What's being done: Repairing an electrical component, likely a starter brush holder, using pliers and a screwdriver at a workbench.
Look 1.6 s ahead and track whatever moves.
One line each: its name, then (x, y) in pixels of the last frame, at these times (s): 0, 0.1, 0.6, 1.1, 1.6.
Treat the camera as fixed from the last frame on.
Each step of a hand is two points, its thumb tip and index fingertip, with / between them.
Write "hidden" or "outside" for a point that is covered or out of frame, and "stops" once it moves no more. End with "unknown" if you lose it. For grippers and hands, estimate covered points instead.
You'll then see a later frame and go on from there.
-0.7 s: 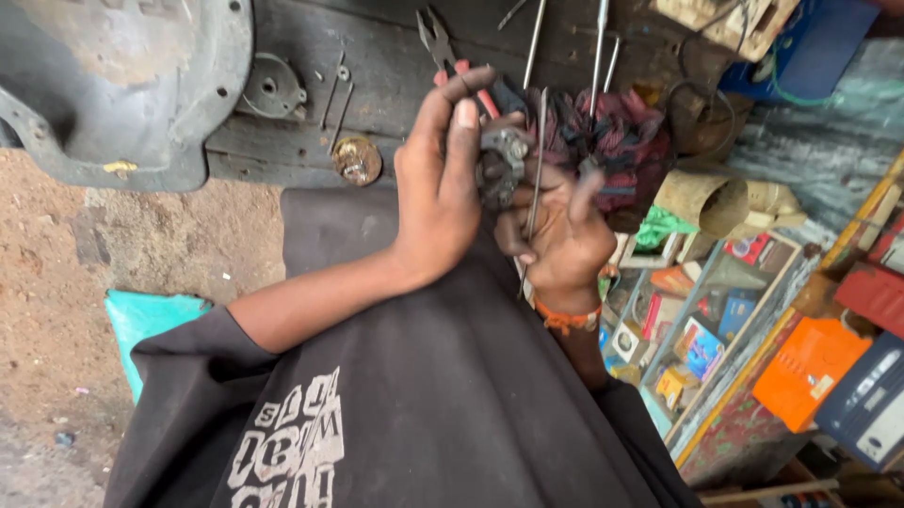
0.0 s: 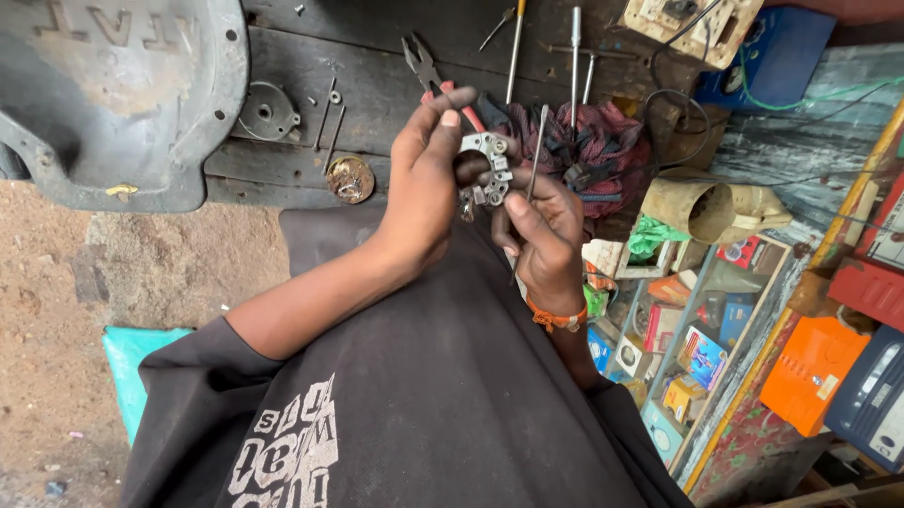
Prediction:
metal starter brush holder: (486, 169) (484, 171) (484, 168) (462, 135) (459, 131)
thin flathead screwdriver: (533, 181) (533, 185) (535, 169) (569, 186) (566, 188)
left hand: (448, 109)/(474, 87) (448, 118)/(474, 99) (453, 125)/(484, 114) (416, 83)/(450, 70) (465, 154)/(468, 78)
right hand: (512, 195)/(495, 177) (515, 198)/(495, 175) (496, 190)/(499, 181) (530, 192)/(526, 181) (535, 187)/(529, 179)

